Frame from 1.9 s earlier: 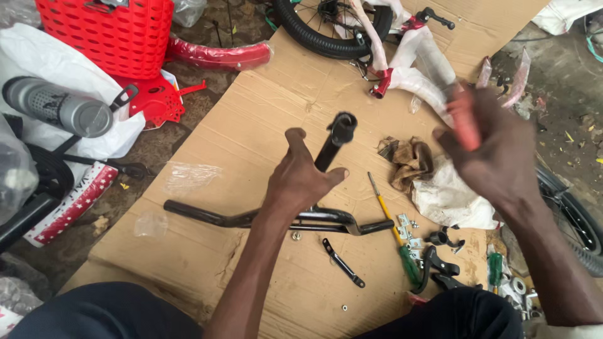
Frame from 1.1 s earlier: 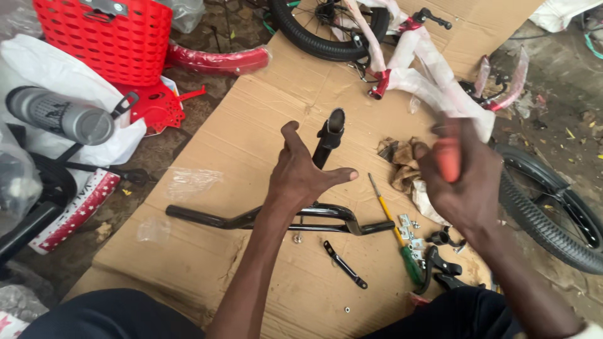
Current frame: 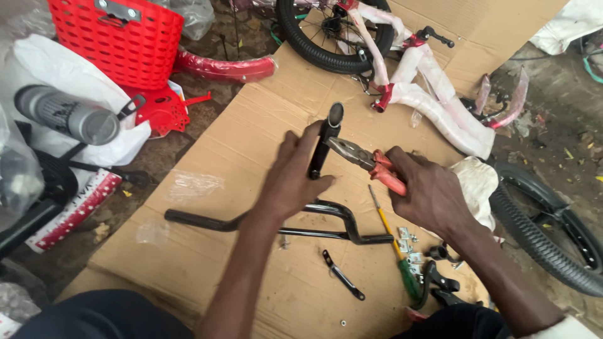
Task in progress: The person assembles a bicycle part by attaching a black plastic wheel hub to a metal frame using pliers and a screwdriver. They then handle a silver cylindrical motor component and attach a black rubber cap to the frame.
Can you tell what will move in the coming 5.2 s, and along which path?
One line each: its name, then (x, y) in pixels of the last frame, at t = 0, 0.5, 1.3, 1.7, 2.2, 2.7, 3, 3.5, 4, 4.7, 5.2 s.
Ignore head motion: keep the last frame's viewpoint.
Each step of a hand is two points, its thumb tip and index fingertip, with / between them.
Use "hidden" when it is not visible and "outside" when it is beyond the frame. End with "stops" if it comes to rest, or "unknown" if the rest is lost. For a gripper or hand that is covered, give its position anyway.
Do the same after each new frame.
black bicycle handlebar with stem: (309, 204) (310, 203) (310, 200) (310, 197) (313, 192) (309, 187) (311, 188) (311, 156) (299, 145) (326, 172) (344, 204)
red-handled pliers: (369, 163) (387, 147) (398, 138) (402, 135) (355, 158) (360, 166) (335, 292) (317, 299) stops
long silver stem bolt: (285, 231) (285, 231) (285, 231) (285, 231) (285, 231) (285, 231) (285, 231) (298, 207) (363, 194) (352, 191) (315, 138)
left hand: (338, 183)/(322, 124) (328, 173)/(319, 118) (325, 174)/(316, 136) (330, 179)/(318, 142) (331, 181)/(318, 141) (326, 174)/(311, 134) (324, 165)/(310, 140) (300, 119)/(300, 129) (290, 135)/(294, 154) (323, 154)/(331, 172) (328, 173)/(326, 184)
right hand: (396, 190)/(395, 165) (397, 162)/(396, 138) (392, 153)/(399, 139) (389, 153)/(399, 140) (381, 177)/(371, 157) (379, 190)/(375, 172) (354, 318)/(345, 285) (296, 265)/(280, 240) (381, 241)/(379, 231) (356, 209)/(364, 196) (345, 205)/(337, 194)

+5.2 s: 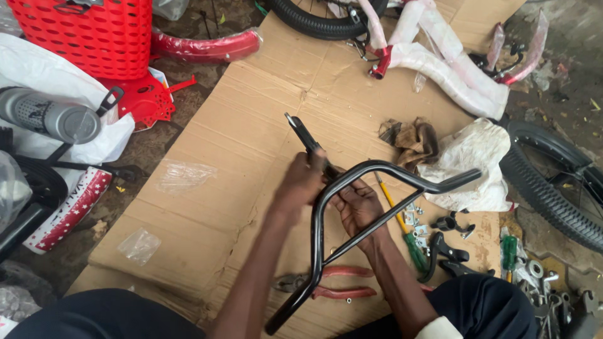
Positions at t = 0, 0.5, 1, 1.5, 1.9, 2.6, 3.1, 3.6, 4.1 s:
black bicycle handlebar with stem: (339, 185) (328, 199) (321, 204) (319, 204) (317, 201) (314, 208) (319, 208) (313, 209) (320, 209)
long silver stem bolt: (289, 118) (269, 135) (263, 139) (264, 140) hidden hidden hidden hidden hidden
small dark wedge nut: hidden (247, 131) (259, 133) (255, 133) (257, 132) (258, 134) (258, 138) (253, 140) (261, 140)
left hand: (320, 153)/(319, 165) (238, 128)/(249, 119) (247, 125)/(266, 122) (236, 131)/(261, 125) (245, 130)/(260, 127) (248, 127)/(254, 122) (247, 129)/(260, 121) (245, 130)/(258, 128) (250, 131)/(263, 131)
right hand: (341, 185)/(333, 174) (329, 198)/(320, 187) (322, 205)/(316, 192) (321, 207)/(316, 195) (321, 203)/(322, 199) (314, 214)/(315, 207) (323, 209)/(310, 215) (317, 212)/(310, 217) (319, 213)/(309, 230)

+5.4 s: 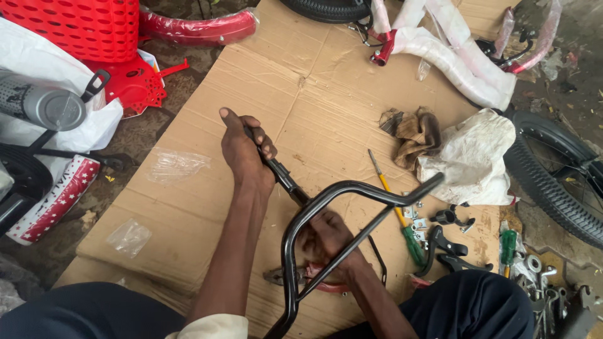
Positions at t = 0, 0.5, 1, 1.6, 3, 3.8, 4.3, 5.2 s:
black bicycle handlebar with stem: (312, 207) (314, 207) (312, 200) (310, 201) (314, 201) (310, 195) stops
left hand: (218, 109)/(252, 126) (227, 106)/(253, 123) (239, 112)/(259, 124) (220, 116)/(253, 129) (220, 118)/(252, 128) (215, 116)/(246, 130) (213, 113)/(245, 131) (210, 119)/(246, 132)
right hand: (313, 211)/(305, 223) (309, 214)/(302, 231) (319, 200)/(306, 217) (320, 200)/(302, 221) (314, 202)/(303, 216) (310, 197)/(303, 200) (308, 199)/(297, 224) (313, 191)/(303, 197)

